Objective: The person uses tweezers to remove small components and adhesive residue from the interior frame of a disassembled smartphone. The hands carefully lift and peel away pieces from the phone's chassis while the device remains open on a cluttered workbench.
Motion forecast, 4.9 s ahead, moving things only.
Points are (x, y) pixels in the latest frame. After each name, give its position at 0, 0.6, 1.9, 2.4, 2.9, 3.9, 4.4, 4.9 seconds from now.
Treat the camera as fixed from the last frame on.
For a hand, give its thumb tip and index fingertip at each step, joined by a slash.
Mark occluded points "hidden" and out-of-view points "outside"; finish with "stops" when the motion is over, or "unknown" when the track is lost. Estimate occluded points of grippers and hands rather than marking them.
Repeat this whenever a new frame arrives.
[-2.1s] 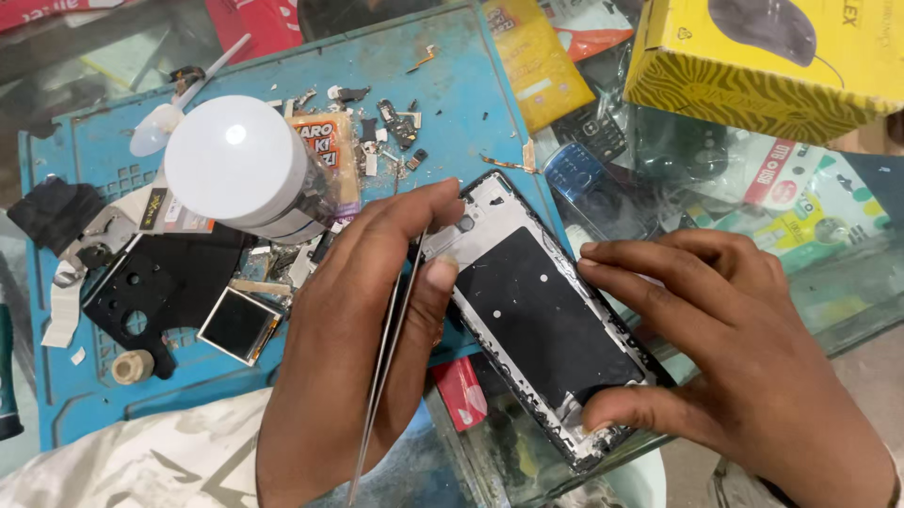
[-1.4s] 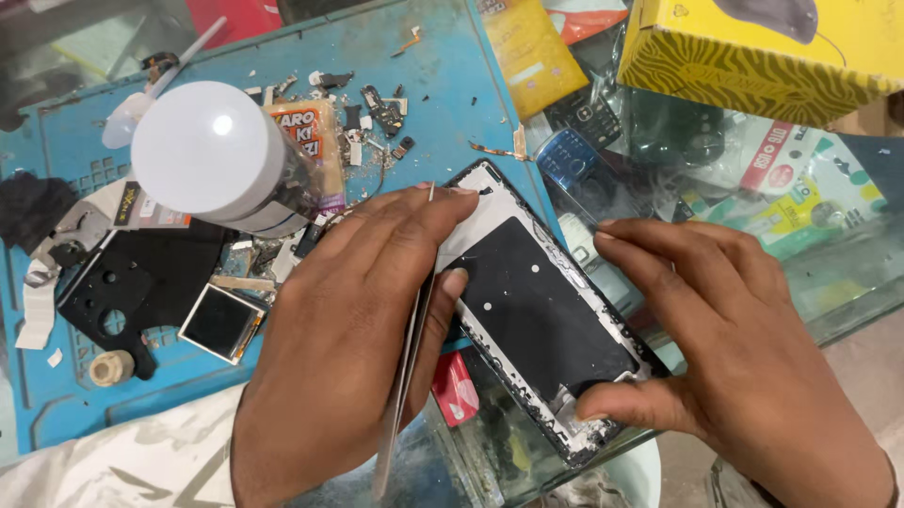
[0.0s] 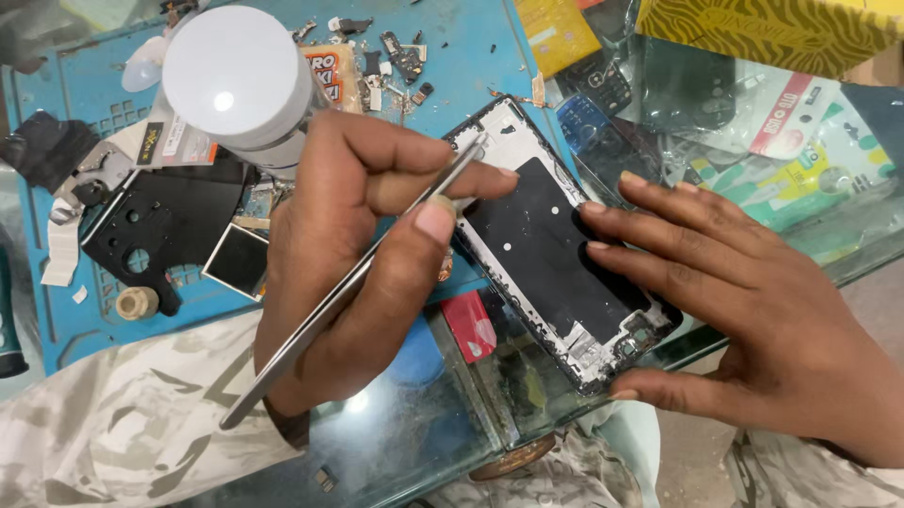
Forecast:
disassembled smartphone chassis: (554, 248) (565, 229) (557, 226) (581, 218) (559, 234) (570, 237) (573, 308) (592, 323)
metal tweezers: (353, 282) (435, 373) (491, 341) (417, 348) (416, 341) (383, 335) (416, 327) (399, 319)
left hand: (433, 202)/(420, 157) (520, 330)/(520, 302) (538, 309)/(544, 265) (495, 317)/(465, 306) (469, 321)/(455, 304) (465, 290)/(440, 273) (485, 299)/(459, 273) (490, 275)/(455, 260)
right hand: (615, 399)/(595, 252) (611, 379)/(619, 232) (525, 400)/(622, 261) (582, 407)/(594, 201) (559, 366)/(529, 186) (573, 347)/(550, 198) (628, 293)/(615, 176) (649, 328)/(652, 174)

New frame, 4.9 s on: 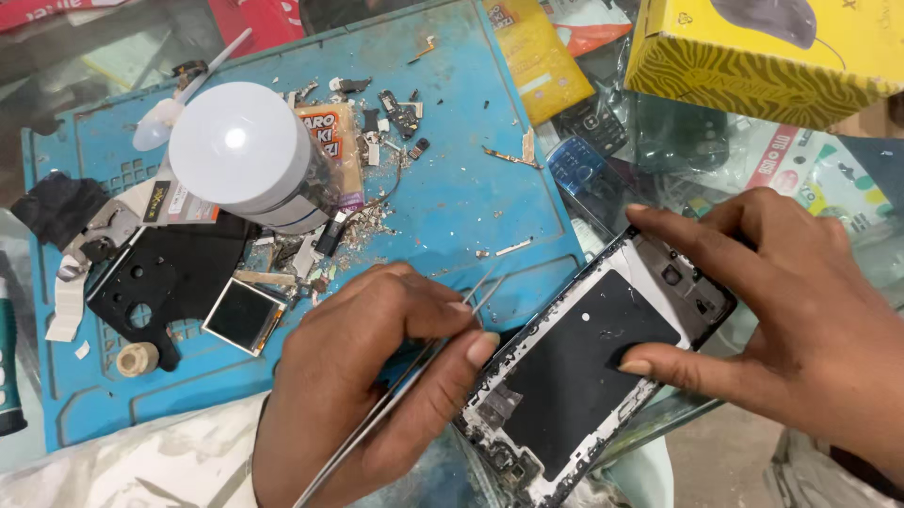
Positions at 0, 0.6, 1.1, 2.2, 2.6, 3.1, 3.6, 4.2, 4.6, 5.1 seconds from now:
disassembled smartphone chassis: (593, 367) (617, 303) (507, 340) (494, 351) (496, 348) (495, 350) (493, 346) stops
metal tweezers: (398, 391) (393, 342) (422, 408) (436, 384) (439, 384) (458, 386) (462, 386) (464, 381) (482, 378) (477, 378)
left hand: (487, 342)/(452, 328) (467, 328)/(427, 276) (479, 386)/(459, 360) (517, 345)/(495, 326) (520, 346)/(496, 325) (516, 352)/(509, 331) (515, 348)/(507, 325) (520, 348)/(512, 325) (528, 344)/(524, 319) (522, 350)/(528, 317)
right hand: (650, 372)/(645, 219) (646, 345)/(727, 229) (556, 389)/(618, 252) (600, 450)/(595, 314) (595, 449)/(592, 319) (592, 443)/(593, 322) (590, 436)/(590, 318) (591, 442)/(594, 317) stops

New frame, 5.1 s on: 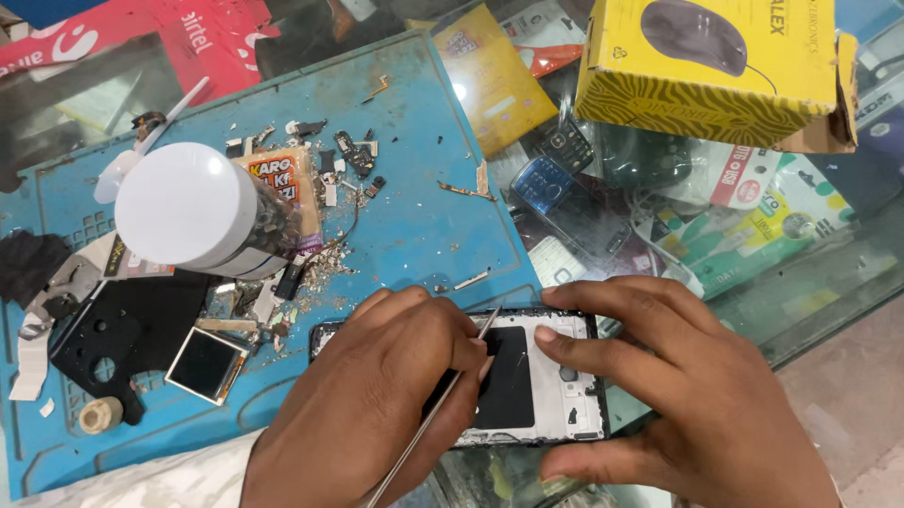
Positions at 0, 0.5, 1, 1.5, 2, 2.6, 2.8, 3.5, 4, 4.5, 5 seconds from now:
metal tweezers: (427, 423) (419, 421) (411, 427) (420, 419) (406, 425) (411, 422) (416, 421) (427, 421) (423, 409) (400, 390) (406, 385)
left hand: (474, 390)/(473, 360) (472, 390)/(454, 365) (475, 386)/(454, 368) (479, 375)/(463, 346) (477, 378)/(453, 357) (475, 388)/(459, 359) (476, 388)/(462, 358) (475, 390)/(469, 361) (464, 380)/(459, 348) (455, 342)/(434, 326) (464, 343)/(436, 305)

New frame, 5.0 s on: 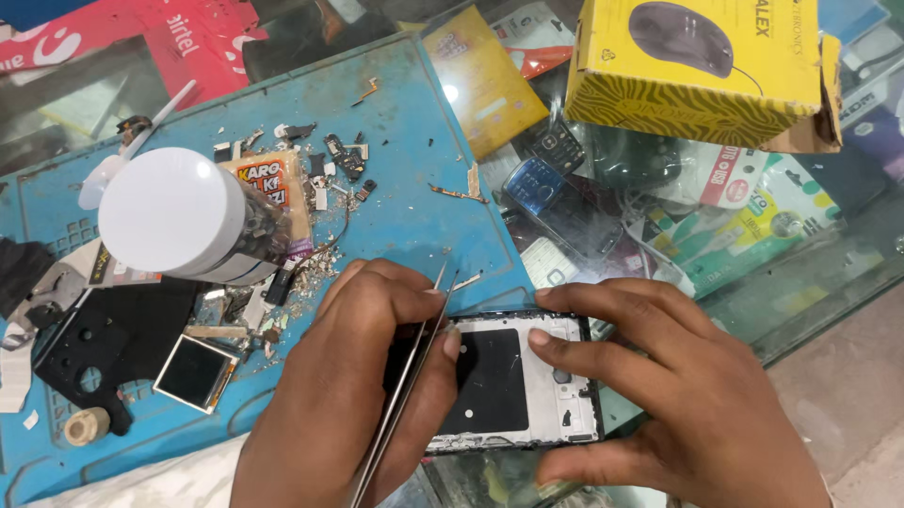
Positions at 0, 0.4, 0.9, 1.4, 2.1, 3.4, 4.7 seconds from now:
metal tweezers: (400, 388) (399, 403) (414, 412) (403, 436) (413, 438) (412, 422) (423, 428)
left hand: (457, 345)/(429, 308) (464, 350)/(436, 311) (471, 373)/(445, 332) (465, 382)/(442, 345) (462, 401)/(457, 366) (469, 380)/(445, 346) (476, 390)/(474, 359)
right hand: (542, 477)/(543, 350) (544, 481)/(546, 342) (474, 309)/(473, 288) (488, 249)/(455, 220) (544, 369)/(539, 302) stops

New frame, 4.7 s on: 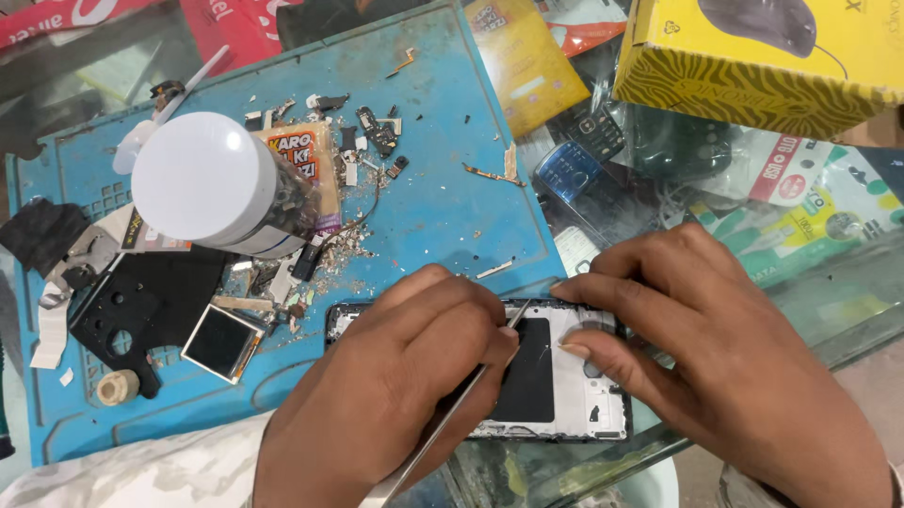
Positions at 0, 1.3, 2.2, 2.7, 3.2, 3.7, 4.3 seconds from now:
metal tweezers: (448, 412) (430, 418) (465, 409) (451, 405) (450, 394) (451, 388) (454, 388)
left hand: (504, 377)/(506, 345) (518, 367)/(491, 345) (512, 379)/(511, 350) (499, 367)/(498, 334) (495, 361)/(488, 332) (516, 347)/(494, 310) (514, 348)/(493, 307)

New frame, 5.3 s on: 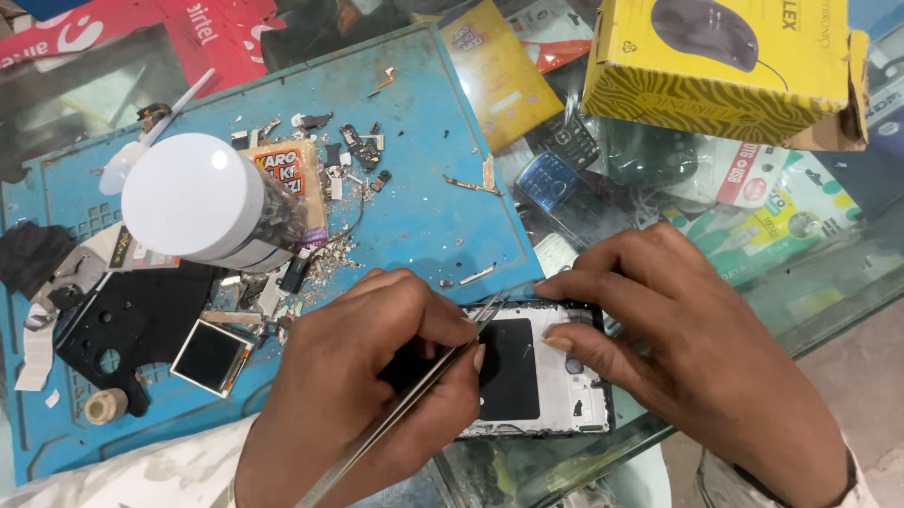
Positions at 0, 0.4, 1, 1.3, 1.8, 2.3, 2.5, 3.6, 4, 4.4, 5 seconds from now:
metal tweezers: (401, 405) (409, 402) (412, 419) (406, 395) (421, 448) (410, 409) (417, 410) (414, 407) (413, 403) (403, 393) (402, 389)
left hand: (470, 367)/(451, 348) (483, 373)/(456, 347) (491, 397)/(481, 363) (483, 369)/(455, 342) (479, 395)/(457, 372) (489, 379)/(464, 365) (489, 379)/(464, 359) (485, 360)/(465, 341) (486, 370)/(470, 342) (483, 360)/(474, 333) (477, 361)/(468, 330)
right hand: (554, 348)/(555, 292) (552, 326)/(543, 255) (531, 320)/(556, 311) (577, 239)/(600, 215) (566, 419)/(564, 282) (574, 464)/(568, 298) (575, 462)/(569, 298) (571, 454)/(560, 295) stops

